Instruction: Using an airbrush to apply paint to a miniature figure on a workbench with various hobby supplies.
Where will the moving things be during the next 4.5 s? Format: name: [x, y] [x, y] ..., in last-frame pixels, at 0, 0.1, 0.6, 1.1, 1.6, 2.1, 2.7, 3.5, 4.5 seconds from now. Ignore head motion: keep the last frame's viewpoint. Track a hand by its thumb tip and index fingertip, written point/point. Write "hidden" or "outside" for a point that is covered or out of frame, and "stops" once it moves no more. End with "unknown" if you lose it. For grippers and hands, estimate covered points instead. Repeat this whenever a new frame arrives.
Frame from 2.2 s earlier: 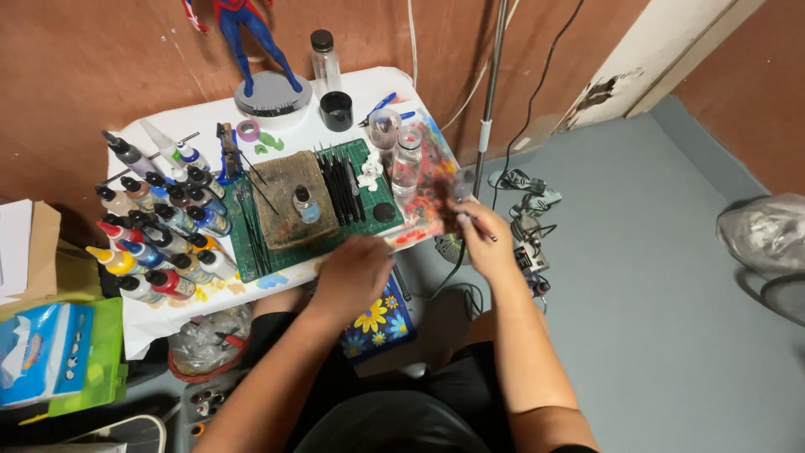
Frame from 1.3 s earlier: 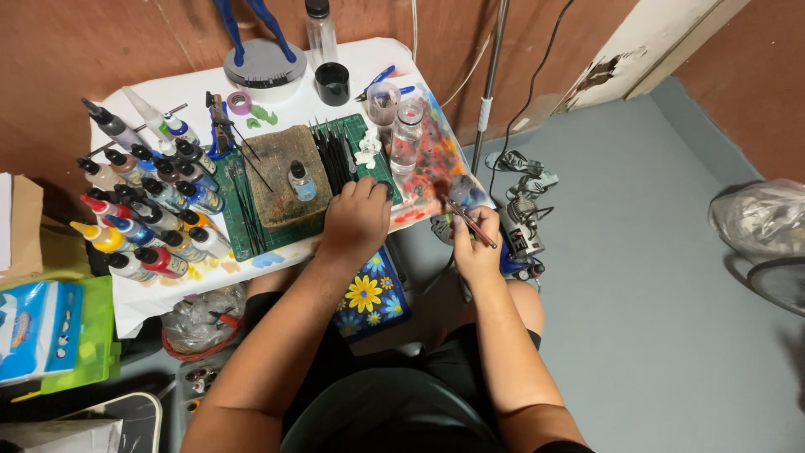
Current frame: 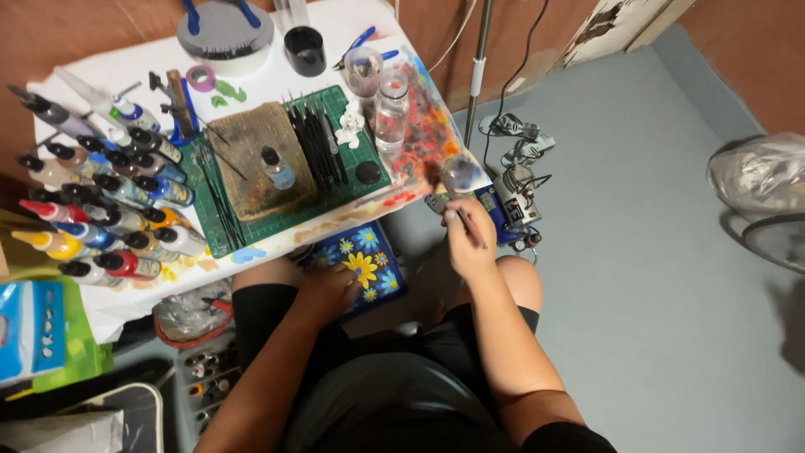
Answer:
silver airbrush with red handle: [463, 216] [468, 206] [474, 183] [458, 154] [468, 149] [481, 124] [469, 88] [466, 93] [474, 120]
left hand: [358, 283]/[353, 283] [361, 285]/[354, 283] [357, 284]/[356, 283] [355, 286]/[355, 284] [354, 287]/[355, 285] [353, 287]/[355, 284] [354, 286]/[344, 297] [354, 287]/[354, 285] [351, 287]/[352, 285]
right hand: [452, 207]/[448, 205] [458, 202]/[452, 200] [467, 184]/[476, 168] [446, 161]/[445, 153] [458, 154]/[459, 147] [473, 128]/[474, 122] [464, 88]/[472, 86] [461, 97]/[461, 90] [469, 127]/[467, 110]

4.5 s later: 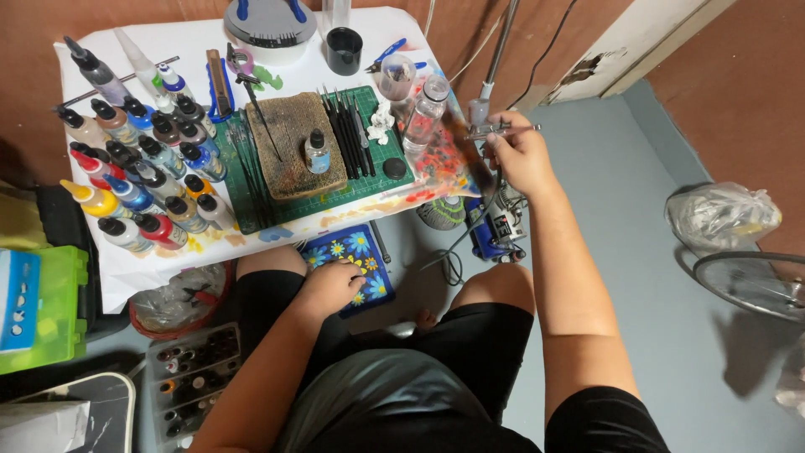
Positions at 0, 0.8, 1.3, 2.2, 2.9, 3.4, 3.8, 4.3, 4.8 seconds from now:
silver airbrush with red handle: [496, 131] [504, 179] [512, 168] [495, 88] [481, 74] [475, 86] [481, 103] [482, 123] [494, 121]
right hand: [491, 137]/[490, 122] [499, 181]/[504, 166] [506, 169]/[511, 158] [488, 94]/[489, 86] [481, 80]/[480, 74] [472, 90]/[475, 85] [479, 108]/[480, 103] [481, 126]/[481, 121] [489, 128]/[488, 123]

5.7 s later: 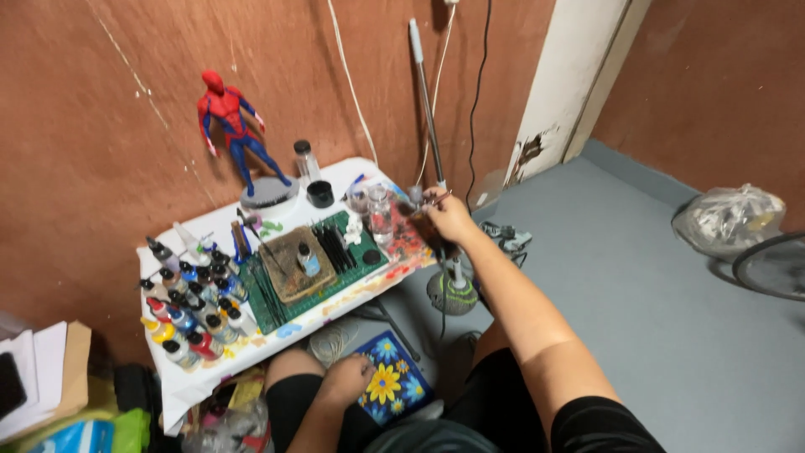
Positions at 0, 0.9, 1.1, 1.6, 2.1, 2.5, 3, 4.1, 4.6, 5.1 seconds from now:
silver airbrush with red handle: [428, 203] [415, 184] [421, 195] [428, 243] [429, 274] [433, 252] [444, 270] [438, 278] [440, 274] [428, 284]
right hand: [425, 207]/[424, 194] [413, 189]/[413, 185] [419, 198]/[418, 190] [425, 251]/[417, 244] [426, 272]/[412, 270] [427, 255]/[425, 242] [441, 270]/[444, 263] [432, 278]/[435, 270] [434, 274]/[438, 267] [422, 284]/[425, 276]

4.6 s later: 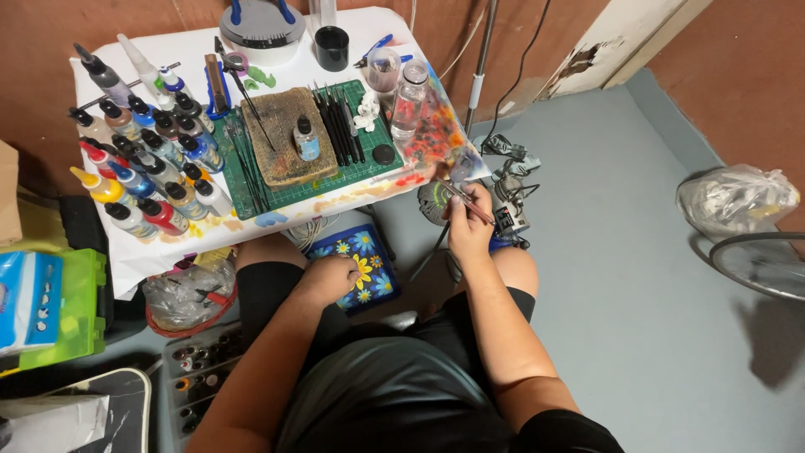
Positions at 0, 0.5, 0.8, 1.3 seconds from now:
silver airbrush with red handle: [464, 199] [449, 207] [447, 207] [443, 202]
left hand: [358, 272]/[357, 272] [357, 272]/[355, 272] [357, 273]/[355, 273] [395, 241]/[392, 239]
right hand: [458, 196]/[465, 189] [442, 205]/[447, 197] [441, 206]/[446, 200] [438, 201]/[443, 189]

